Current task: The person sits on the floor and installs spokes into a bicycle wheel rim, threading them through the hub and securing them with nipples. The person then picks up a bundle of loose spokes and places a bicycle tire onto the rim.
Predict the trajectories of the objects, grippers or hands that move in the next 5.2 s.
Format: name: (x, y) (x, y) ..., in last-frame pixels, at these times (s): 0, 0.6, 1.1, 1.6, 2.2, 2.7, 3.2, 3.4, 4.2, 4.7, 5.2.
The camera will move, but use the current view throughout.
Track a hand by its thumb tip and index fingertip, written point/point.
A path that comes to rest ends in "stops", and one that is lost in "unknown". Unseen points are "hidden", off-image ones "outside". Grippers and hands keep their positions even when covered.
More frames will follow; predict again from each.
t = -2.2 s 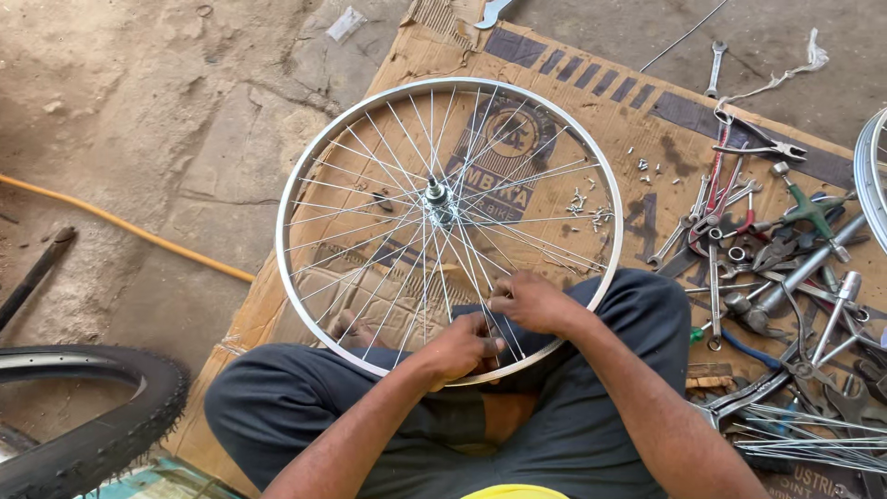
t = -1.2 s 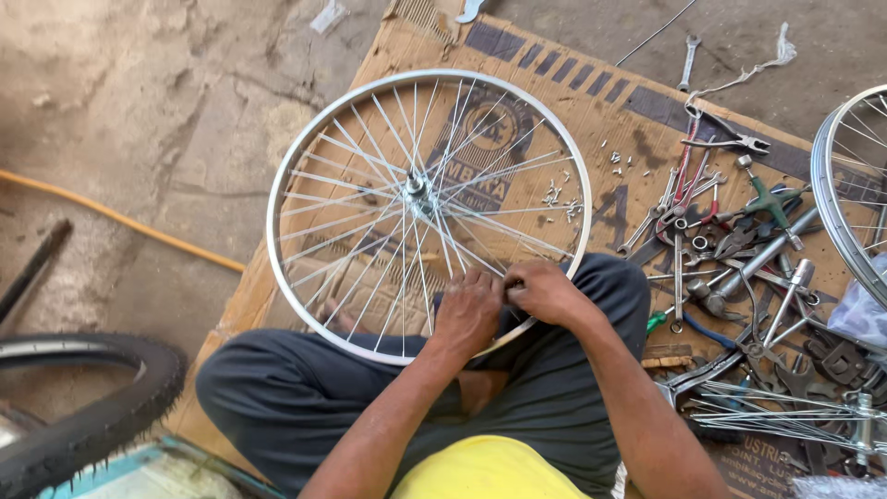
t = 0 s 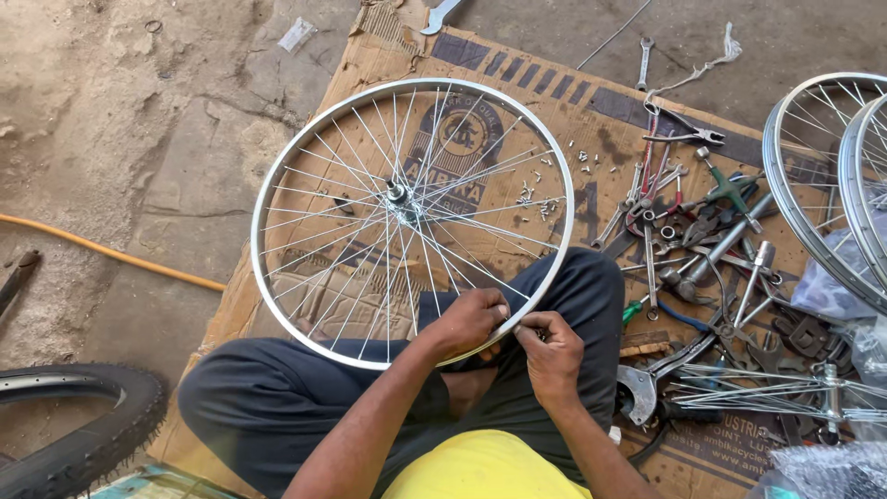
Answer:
silver spoked bicycle wheel: (405, 208) (402, 202) (403, 207) (398, 207) (402, 204) (402, 206) (401, 207) (405, 208) (404, 202) (388, 199) (386, 199)
left hand: (507, 306)/(509, 317) (505, 310)/(506, 321) (506, 315)/(507, 322) (510, 315)/(498, 327) (511, 313)/(500, 324) (510, 315)/(493, 324) (485, 322)/(485, 306) (429, 308)/(407, 287) (491, 322)/(480, 319) (484, 315)/(475, 316) (478, 322)/(466, 322)
right hand: (519, 326)/(521, 321) (509, 331)/(513, 327) (508, 332)/(515, 329) (505, 337)/(508, 332) (508, 339)/(510, 330) (517, 348)/(516, 339) (541, 335)/(533, 333) (521, 355)/(515, 351) (493, 353)/(495, 348) (482, 349)/(487, 347) (479, 346)/(498, 352)

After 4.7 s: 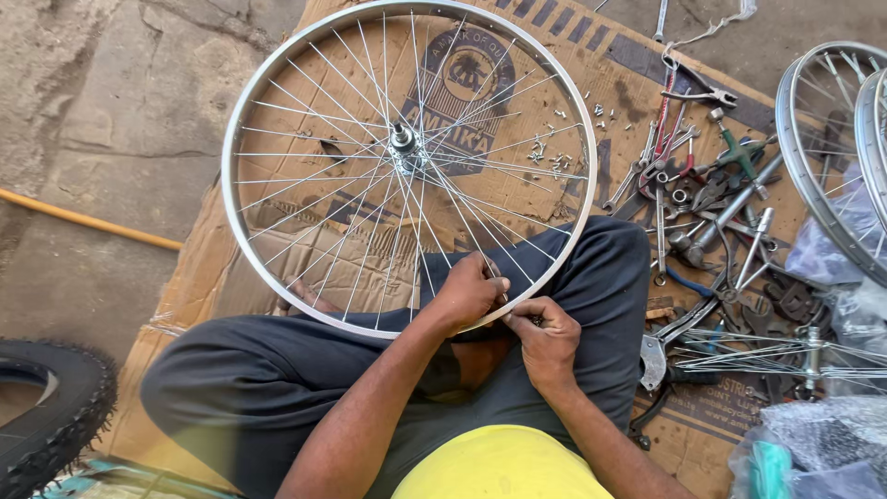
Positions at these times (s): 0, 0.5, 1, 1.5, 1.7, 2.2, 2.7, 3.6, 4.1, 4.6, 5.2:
silver spoked bicycle wheel: (406, 152) (404, 153) (410, 157) (415, 156) (415, 152) (416, 153) (417, 151) (345, 125) (349, 144) (336, 144) (315, 145)
left hand: (509, 278)/(498, 280) (505, 285)/(491, 287) (509, 295)/(495, 297) (511, 297)/(507, 295) (518, 285)/(500, 291) (513, 289)/(502, 290) (523, 282)/(504, 293) (393, 271)/(391, 275) (422, 207)/(395, 195) (402, 151)/(401, 159) (397, 188)/(398, 190)
right hand: (507, 314)/(512, 312) (503, 310)/(523, 316) (510, 312)/(518, 306) (516, 311)/(522, 304) (514, 307)/(519, 300) (514, 309)/(518, 301) (514, 306)/(519, 302) (459, 268)/(449, 264) (481, 200)/(476, 191) (518, 184)/(514, 187) (451, 213)/(446, 213)

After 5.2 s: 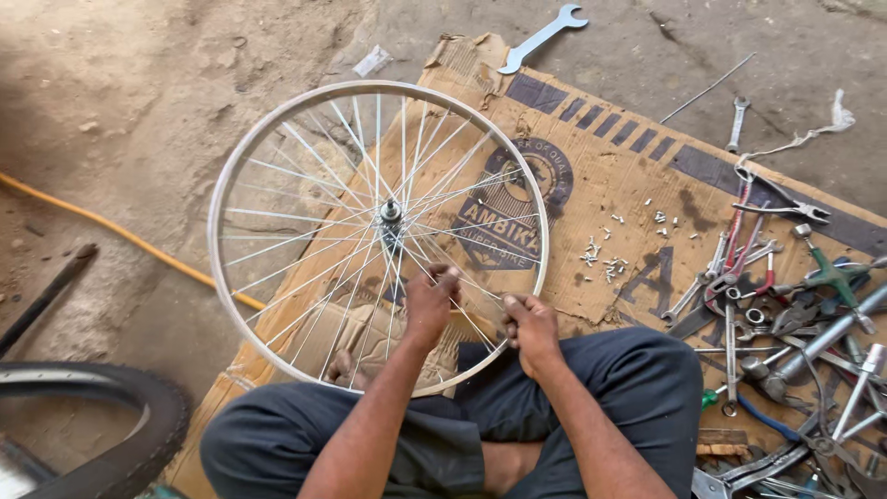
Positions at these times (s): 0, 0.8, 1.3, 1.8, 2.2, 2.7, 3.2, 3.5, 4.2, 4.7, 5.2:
silver spoked bicycle wheel: (387, 227) (380, 239) (375, 239) (375, 237) (382, 236) (387, 233) (371, 229) (368, 230) (385, 231) (404, 235) (402, 241)
left hand: (456, 271)/(456, 273) (415, 264)/(419, 264) (407, 259)/(414, 261) (417, 261)/(423, 265) (428, 285)/(432, 296) (472, 353)/(460, 349) (477, 316)/(467, 318) (474, 310)/(478, 320) (487, 328)/(485, 338) (489, 352)/(483, 332) (398, 150)/(404, 149)
right hand: (506, 300)/(501, 299) (447, 291)/(450, 277) (444, 297)/(452, 297) (441, 303)/(447, 299) (447, 314)/(454, 311) (521, 275)/(516, 269) (524, 338)/(520, 331) (542, 320)/(540, 316) (551, 294)/(539, 289) (462, 298)/(469, 287) (459, 307)/(466, 306)

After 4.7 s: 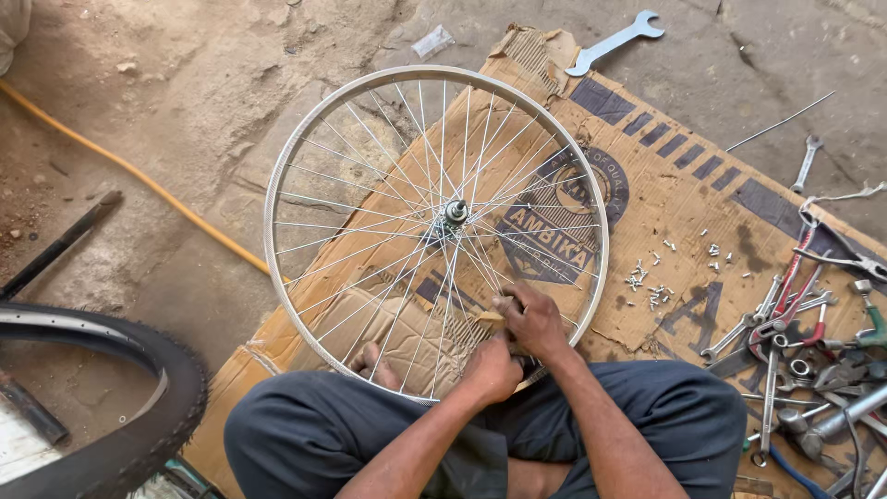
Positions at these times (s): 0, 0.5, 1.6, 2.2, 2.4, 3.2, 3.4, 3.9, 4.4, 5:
silver spoked bicycle wheel: (445, 226) (444, 232) (421, 230) (423, 230) (422, 234) (432, 232) (432, 234) (441, 234) (449, 227) (453, 229)
left hand: (514, 360)/(510, 338) (461, 138)/(466, 137) (531, 65)/(509, 79) (441, 48)/(448, 45) (436, 55)/(441, 54) (386, 53)/(387, 57) (378, 72)/(380, 64) (331, 112)/(333, 92) (291, 133)/(296, 126) (301, 152)/(296, 127)
right hand: (497, 301)/(504, 290) (492, 310)/(500, 310) (484, 315)/(496, 321) (485, 311)/(495, 318) (485, 313)/(494, 316) (490, 312)/(500, 319) (491, 309)/(500, 316) (492, 308)/(503, 315) (499, 303)/(509, 309) (500, 303)/(510, 310)

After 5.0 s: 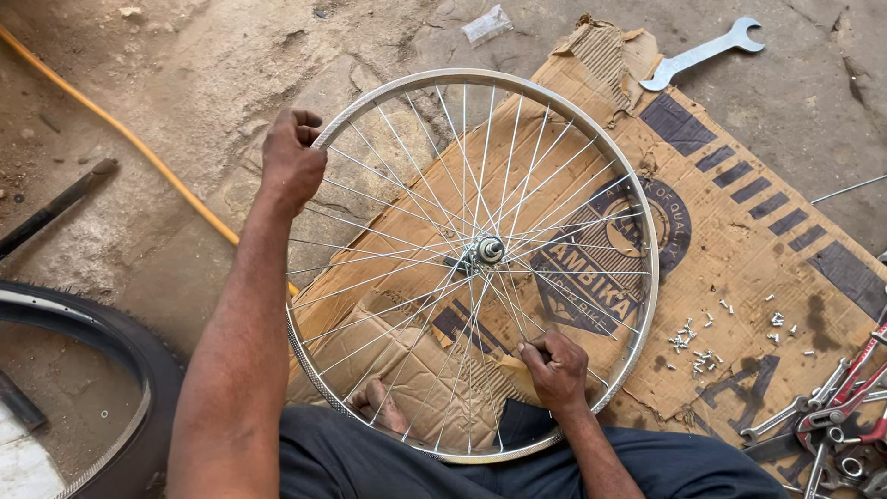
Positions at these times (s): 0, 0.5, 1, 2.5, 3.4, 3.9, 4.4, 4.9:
silver spoked bicycle wheel: (480, 258) (481, 255) (479, 252) (466, 244) stops
left hand: (319, 156)/(316, 126) (301, 201)/(292, 181) (493, 364)/(489, 343) (550, 388)/(539, 371) (554, 384)/(541, 382) (543, 352)/(521, 340) (537, 337)/(532, 343) (550, 389)/(537, 378)
right hand: (523, 344)/(532, 353) (526, 342)/(535, 346) (544, 343)/(547, 364) (573, 429)/(574, 419) (555, 420)/(566, 421) (548, 411)/(556, 407) (546, 422)/(554, 420) (548, 421)/(554, 419)

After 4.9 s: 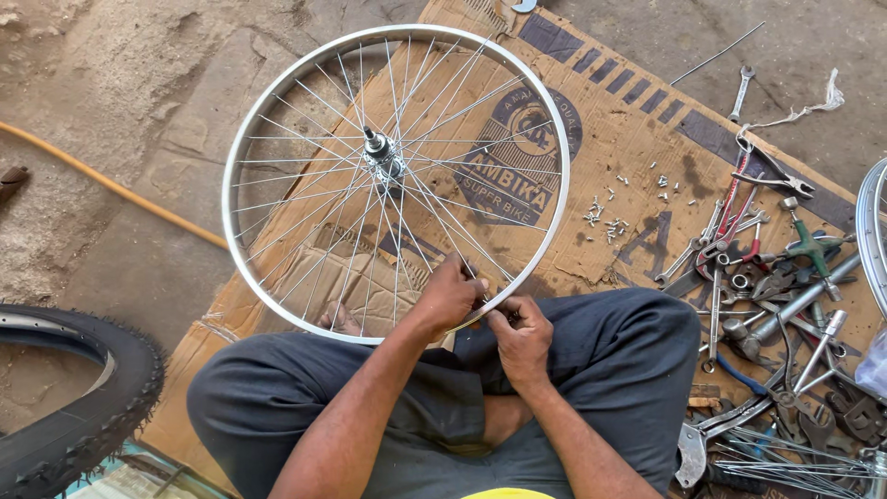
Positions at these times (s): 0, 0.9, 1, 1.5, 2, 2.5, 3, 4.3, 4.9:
left hand: (486, 280)/(474, 276) (484, 272)/(477, 271) (485, 273)/(476, 271) (486, 271)/(476, 271) (490, 279)/(476, 276) (489, 291)/(488, 288) (500, 281)/(486, 288) (493, 284)/(490, 283) (495, 282)/(480, 292)
right hand: (490, 309)/(495, 306) (493, 305)/(500, 300) (492, 305)/(498, 299) (490, 303)/(497, 298) (493, 302)/(502, 297) (498, 306)/(509, 296) (501, 301)/(506, 292) (504, 299)/(510, 291) (502, 306)/(501, 298)

